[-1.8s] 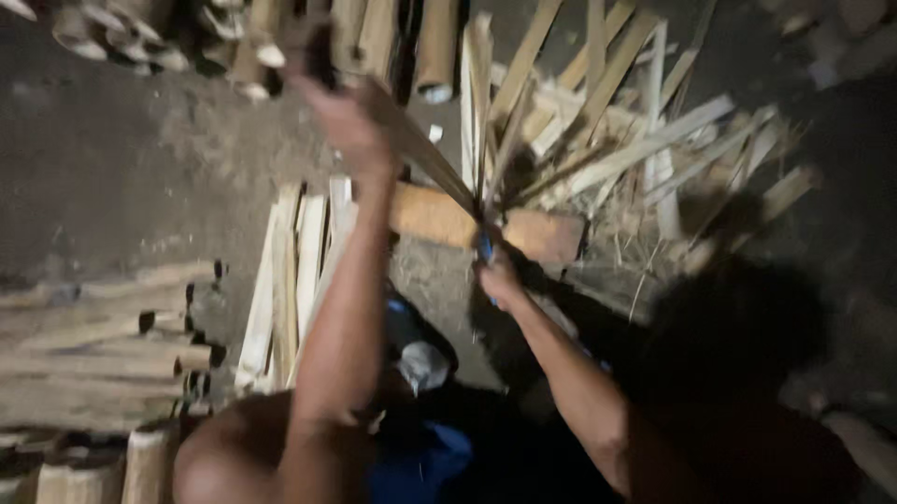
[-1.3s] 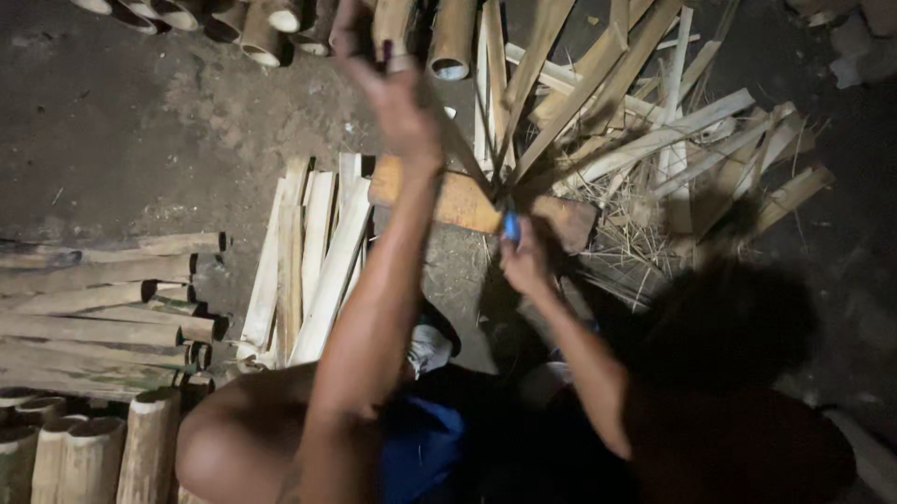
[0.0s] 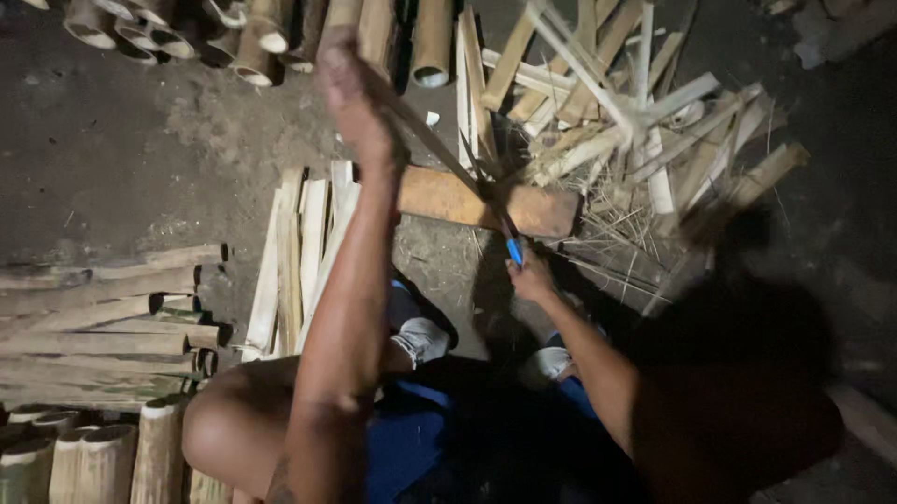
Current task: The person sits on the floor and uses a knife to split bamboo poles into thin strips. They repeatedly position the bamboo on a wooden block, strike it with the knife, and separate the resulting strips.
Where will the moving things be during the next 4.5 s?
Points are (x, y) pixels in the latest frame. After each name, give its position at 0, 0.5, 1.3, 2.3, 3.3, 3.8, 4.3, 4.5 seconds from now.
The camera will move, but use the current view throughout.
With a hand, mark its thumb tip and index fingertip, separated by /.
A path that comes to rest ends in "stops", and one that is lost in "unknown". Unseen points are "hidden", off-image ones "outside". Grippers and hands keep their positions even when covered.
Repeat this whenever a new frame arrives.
knife with blue handle: (495, 207) (480, 213) (508, 219) (500, 220) (502, 220) (476, 195) (495, 209) (511, 213)
flat tan bamboo strip: (418, 129) (443, 191) (429, 192) (410, 181) (431, 165) (430, 166) (463, 272) (454, 180)
left hand: (350, 66)/(344, 36) (418, 162)/(407, 155) (398, 154)/(394, 151) (342, 121)/(346, 116) (402, 119)/(379, 124) (420, 130)/(395, 109) (473, 229)/(484, 225) (459, 178)/(455, 162)
right hand: (512, 268)/(522, 251) (508, 270)/(502, 268) (507, 240)/(511, 247) (500, 236)/(506, 241) (500, 241)/(510, 238) (496, 246)/(499, 252) (509, 245)/(509, 256) (520, 249)/(517, 269)

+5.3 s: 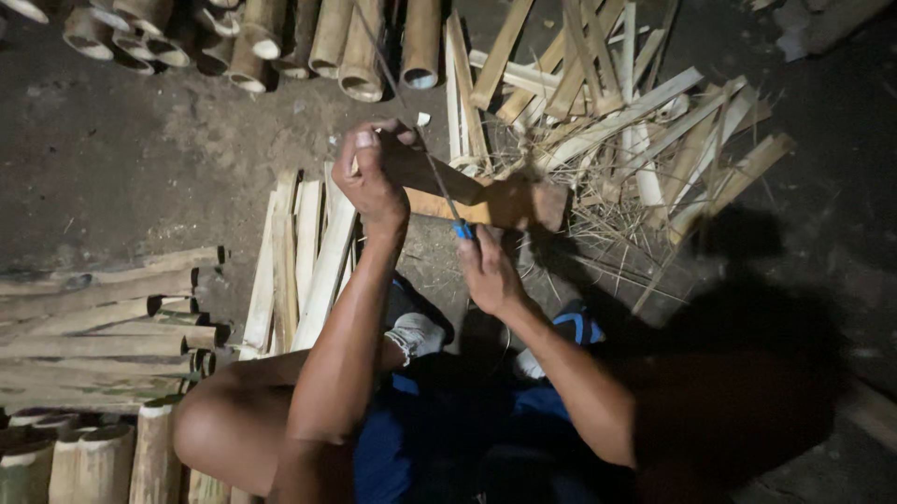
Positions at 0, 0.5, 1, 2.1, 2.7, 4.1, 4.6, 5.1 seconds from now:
knife with blue handle: (428, 154) (489, 214) (492, 216) (439, 172) (428, 193) (376, 214) (258, 281) (225, 292)
flat tan bamboo strip: (421, 171) (406, 161) (404, 177) (403, 162) (383, 175) (252, 185) (115, 308) (23, 352)
left hand: (365, 132)/(391, 124) (339, 110)/(366, 108) (342, 124)/(376, 128) (377, 118)/(341, 110) (361, 142)/(330, 132) (339, 237)/(309, 241) (192, 302)/(179, 326) (252, 305)/(243, 300)
right hand: (474, 247)/(477, 239) (492, 241)/(500, 248) (493, 246)/(503, 253) (473, 239)/(475, 249) (475, 261)/(478, 252) (412, 258)/(421, 271) (306, 308)/(329, 306) (281, 319)/(297, 315)

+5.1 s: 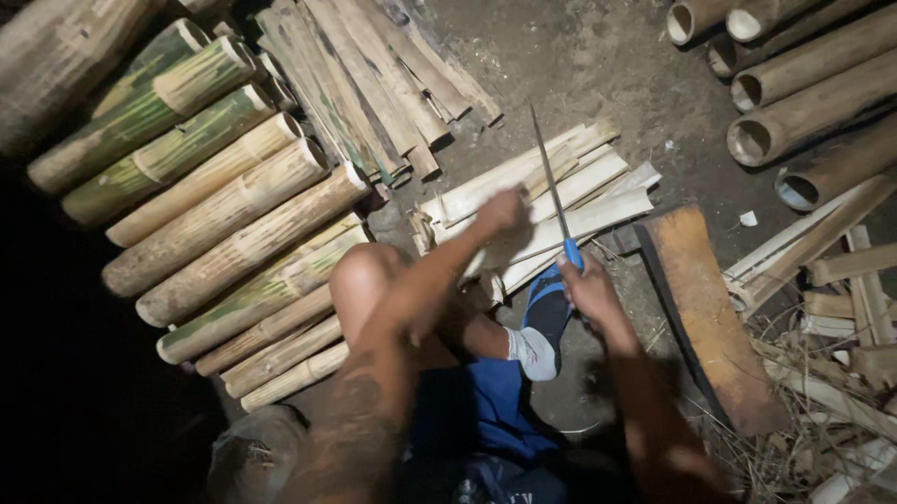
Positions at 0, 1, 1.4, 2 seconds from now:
knife with blue handle: (554, 196) outside outside outside
wide pale bamboo slat: (575, 228) outside outside outside
left hand: (526, 209)/(521, 195) (874, 370)/outside outside outside
right hand: (561, 259)/(565, 267) outside outside outside

